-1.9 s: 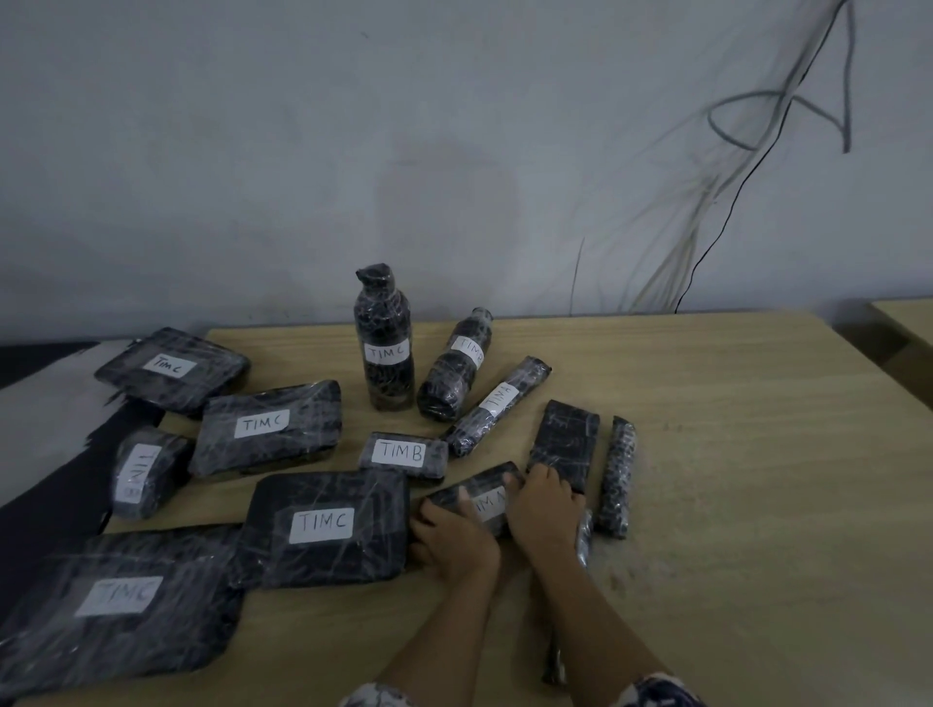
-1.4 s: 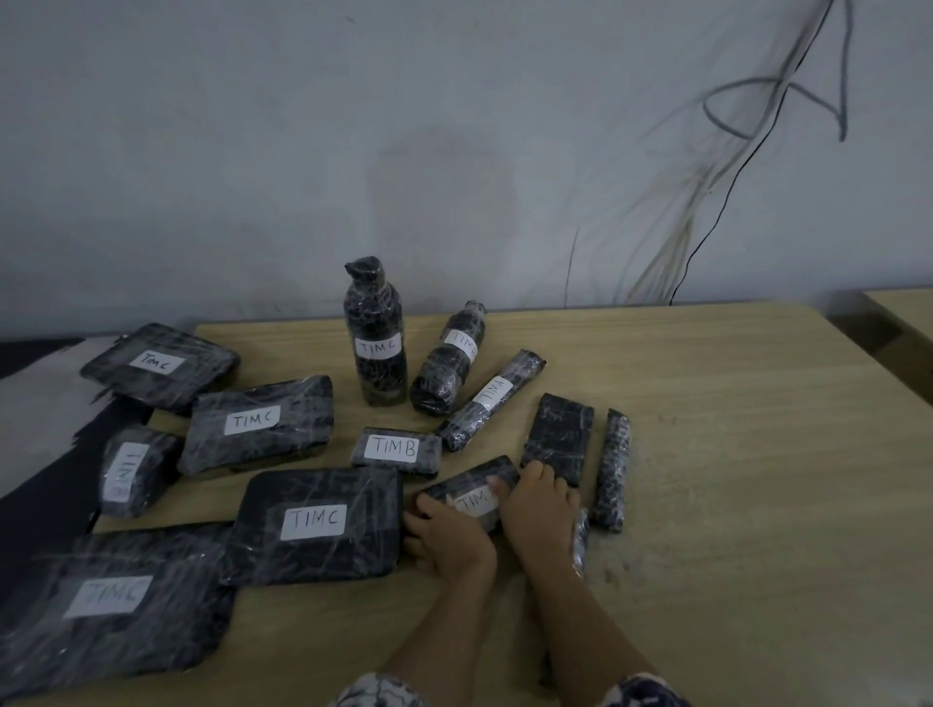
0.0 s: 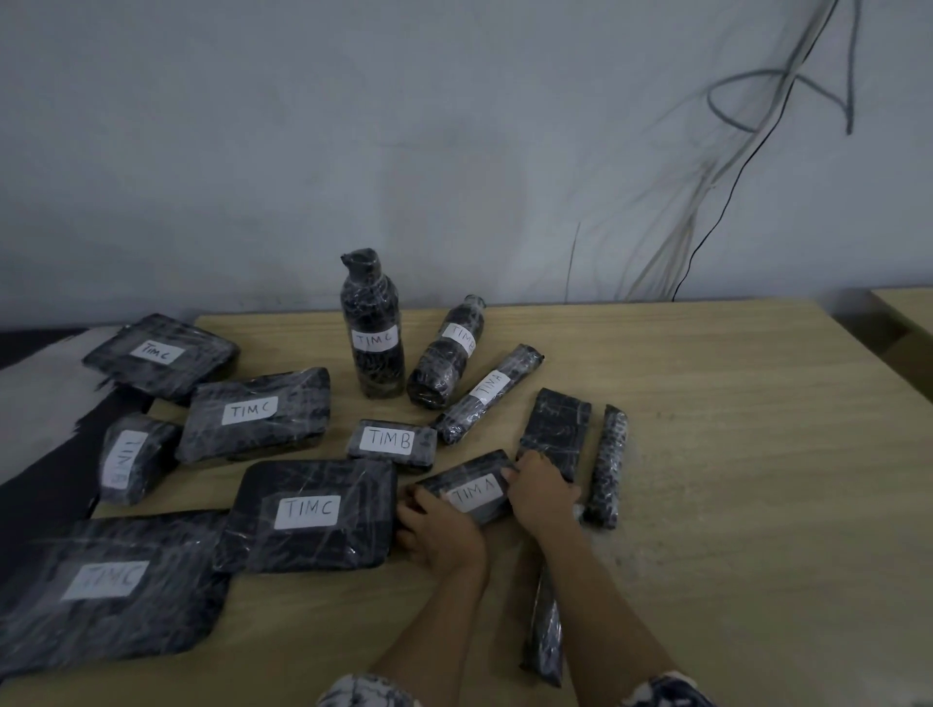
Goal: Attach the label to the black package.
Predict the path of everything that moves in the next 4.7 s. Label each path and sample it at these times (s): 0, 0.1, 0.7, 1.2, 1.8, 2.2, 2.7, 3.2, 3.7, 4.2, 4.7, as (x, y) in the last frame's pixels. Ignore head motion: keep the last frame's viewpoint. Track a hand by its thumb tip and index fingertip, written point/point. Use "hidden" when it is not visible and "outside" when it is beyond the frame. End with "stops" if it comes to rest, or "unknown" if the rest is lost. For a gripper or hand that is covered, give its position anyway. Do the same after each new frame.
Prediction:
left hand: (439, 495)/(418, 491) (442, 497)/(418, 489) (484, 613)/(455, 525) (318, 522)/(297, 467) outside outside outside outside outside outside outside
right hand: (509, 463)/(516, 471) (511, 470)/(518, 474) (526, 475)/(528, 465) (411, 486)/(427, 445) outside outside outside outside outside outside outside

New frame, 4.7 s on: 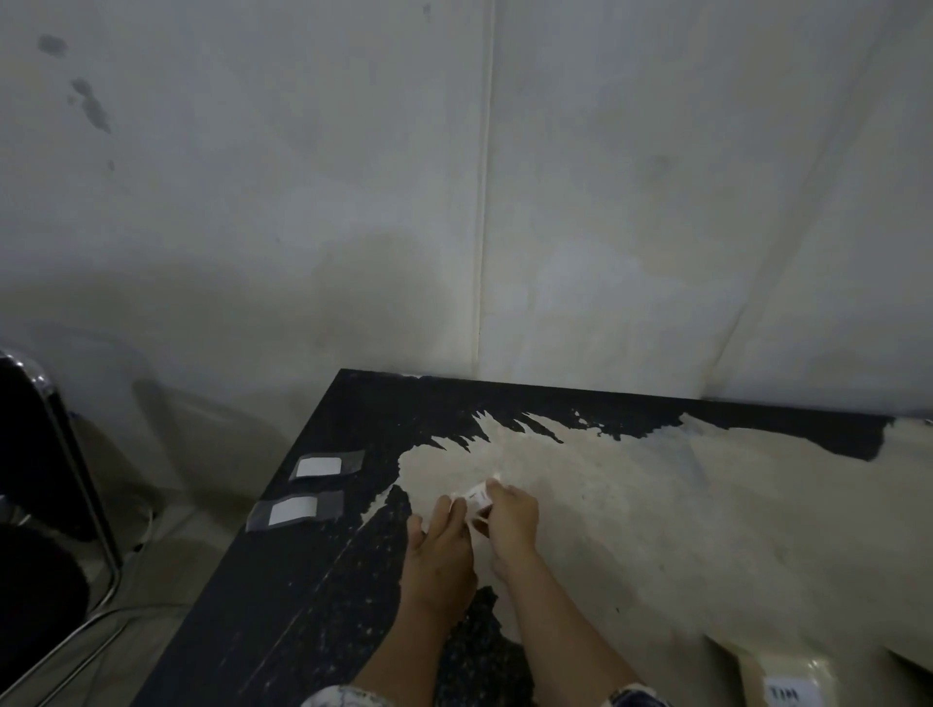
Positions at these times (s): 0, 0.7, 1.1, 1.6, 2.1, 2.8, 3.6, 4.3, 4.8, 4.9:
white TIM A label with tape: (480, 497) (549, 515) (676, 512) (809, 515) outside outside outside outside outside outside
left hand: (466, 558)/(469, 530) (529, 528)/(530, 523) (656, 524)/(645, 515) (786, 523)/(785, 518) outside outside outside outside outside outside
right hand: (489, 483)/(478, 488) (562, 505)/(556, 502) (707, 508)/(709, 508) (855, 514)/(855, 513) outside outside outside outside outside outside

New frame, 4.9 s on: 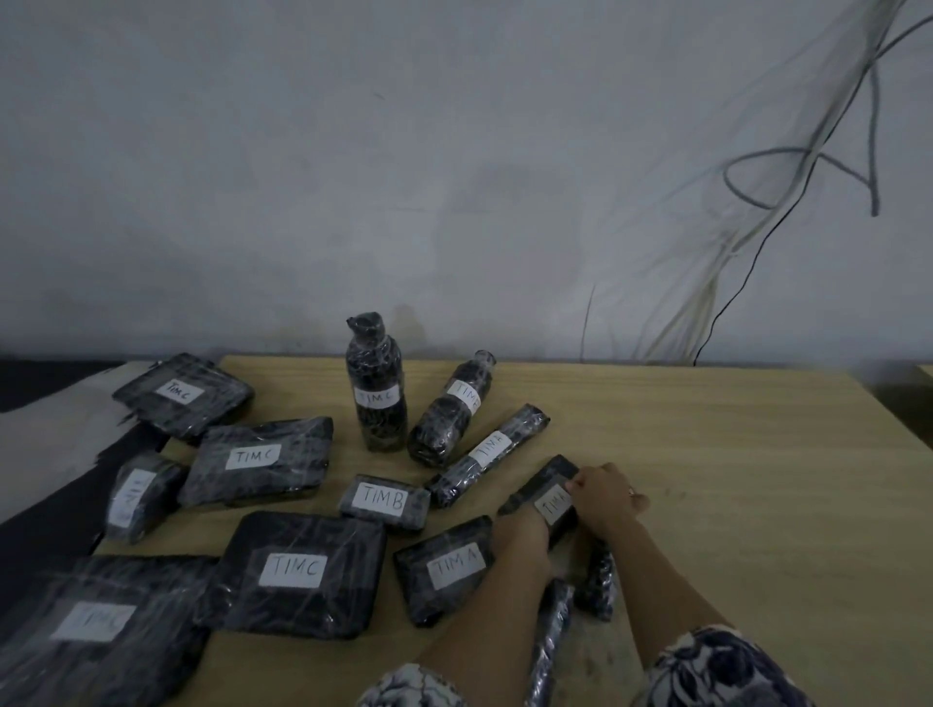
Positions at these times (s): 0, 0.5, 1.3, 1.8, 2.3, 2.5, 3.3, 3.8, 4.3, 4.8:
flat rectangular black package: (545, 500) (513, 506) (506, 514) (507, 511) (506, 512) (506, 512) (503, 513) (505, 514) (502, 516) (498, 521)
white TIM A label with tape: (554, 504) (522, 508) (510, 512) (506, 513) (510, 513) (509, 512) (507, 513) (510, 513) (507, 515) (504, 521)
left hand: (533, 511)/(538, 522) (478, 491)/(469, 503) (476, 503)/(448, 494) (494, 532)/(500, 529) (507, 562)/(485, 552) (494, 524)/(478, 488) (498, 531)/(497, 497) (495, 532)/(474, 498) (482, 545)/(476, 507) (476, 539)/(469, 509)
right hand: (572, 478)/(572, 487) (549, 500)/(548, 518) (551, 507)/(565, 524) (526, 493)/(561, 516) (549, 505)/(558, 512) (529, 501)/(558, 517) (543, 489)/(557, 509) (555, 516)/(560, 514) (545, 511)/(558, 519) (554, 528)/(559, 526)

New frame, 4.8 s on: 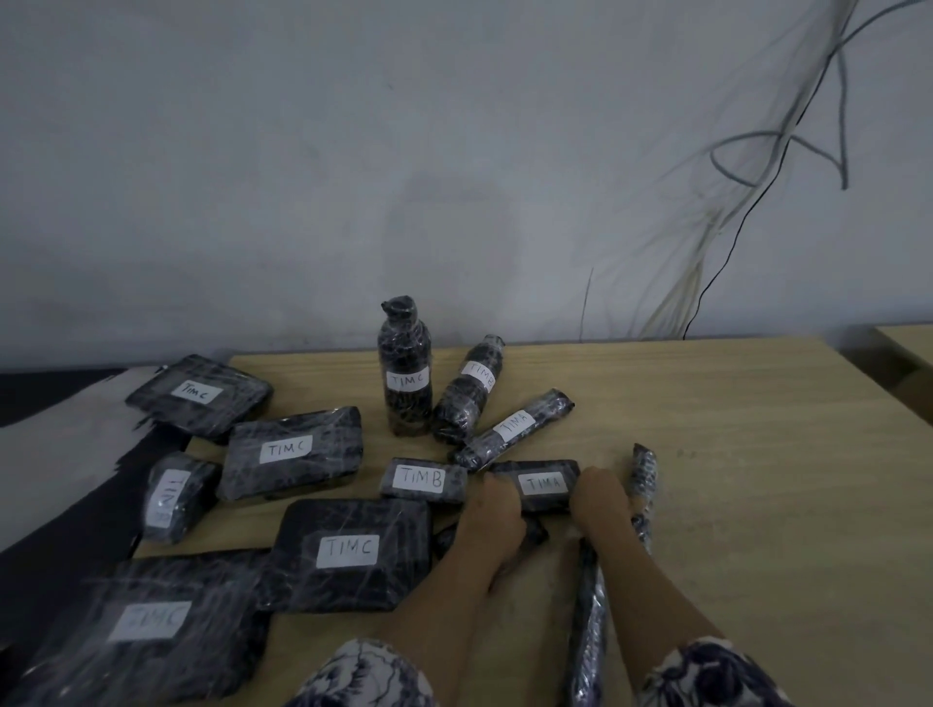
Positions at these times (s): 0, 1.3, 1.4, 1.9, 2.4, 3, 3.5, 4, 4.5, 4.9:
flat rectangular black package: (535, 485) (576, 458) stops
white TIM A label with tape: (542, 484) (438, 562) stops
left hand: (515, 504)/(503, 478) outside outside outside outside outside outside outside outside outside
right hand: (583, 489)/(585, 488) outside/(37, 616) outside outside outside outside outside outside outside outside

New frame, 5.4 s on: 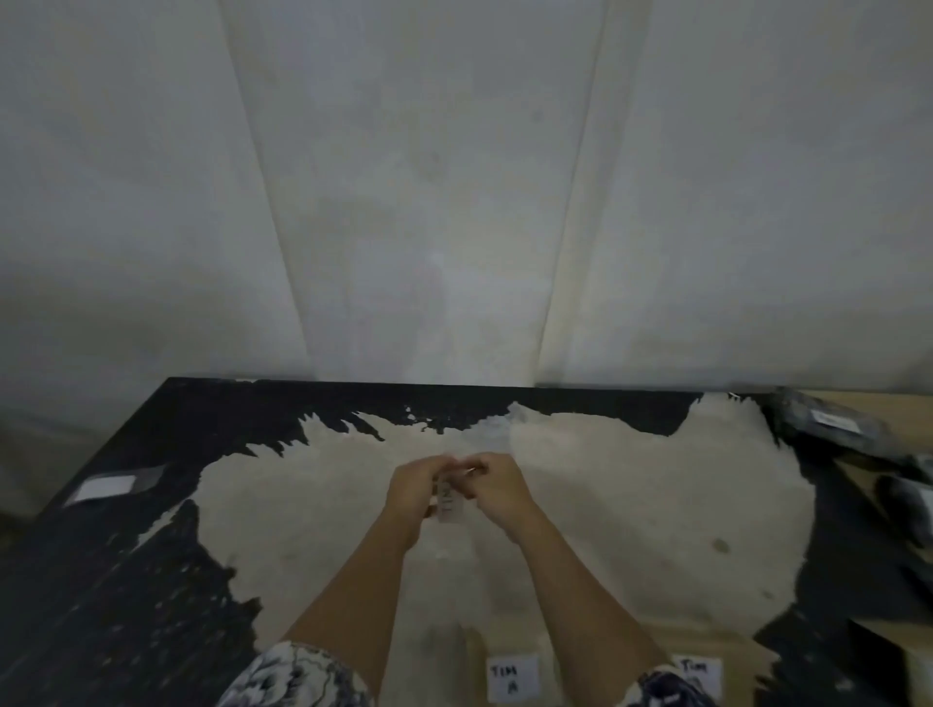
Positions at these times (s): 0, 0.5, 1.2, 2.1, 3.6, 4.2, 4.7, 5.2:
white TIM A label with tape: (448, 497) (541, 489) (730, 595) outside outside outside outside outside
left hand: (449, 457)/(461, 466) (542, 517)/(539, 506) (714, 609)/(704, 598) outside outside outside outside outside
right hand: (451, 475)/(452, 469) (572, 475)/(567, 477) (795, 605)/(778, 593) outside outside outside outside outside

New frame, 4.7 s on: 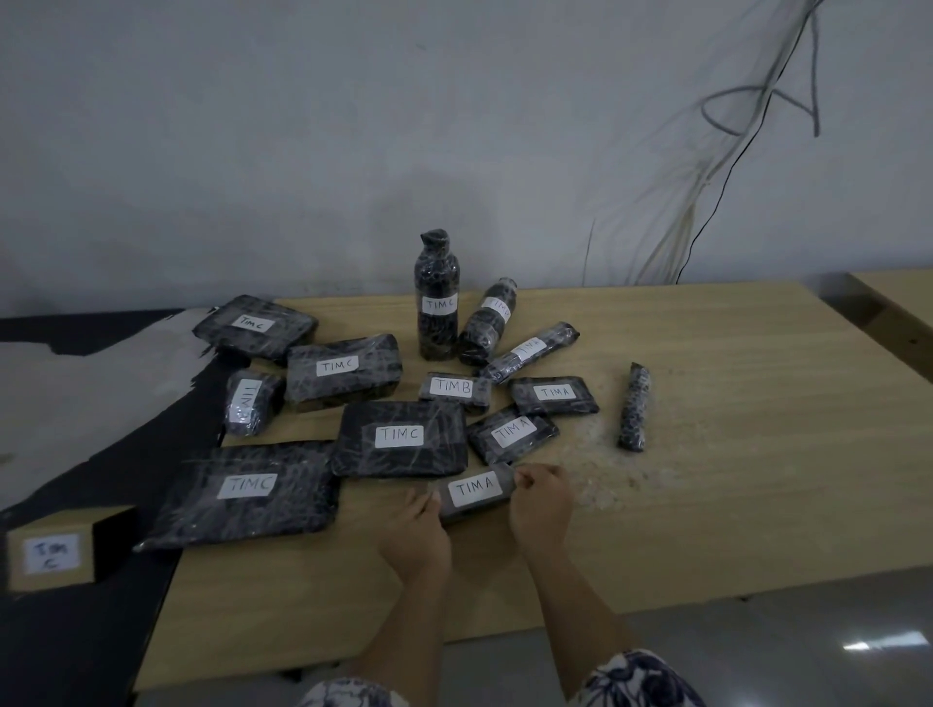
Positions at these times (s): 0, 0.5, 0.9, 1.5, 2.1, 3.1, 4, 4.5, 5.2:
left hand: (435, 497)/(428, 496) (427, 496)/(421, 489) (421, 496)/(411, 488) (423, 501)/(413, 487) (503, 506)/(511, 498) (450, 502)/(455, 477) (468, 493)/(453, 499) (435, 487)/(448, 494) (437, 511)/(422, 486)
right hand: (527, 481)/(518, 476) (523, 470)/(523, 460) (512, 474)/(517, 456) (491, 516)/(490, 493) (512, 523)/(503, 496) (476, 492)/(462, 472) (508, 480)/(519, 476) (513, 460)/(525, 467) (543, 489)/(529, 475)

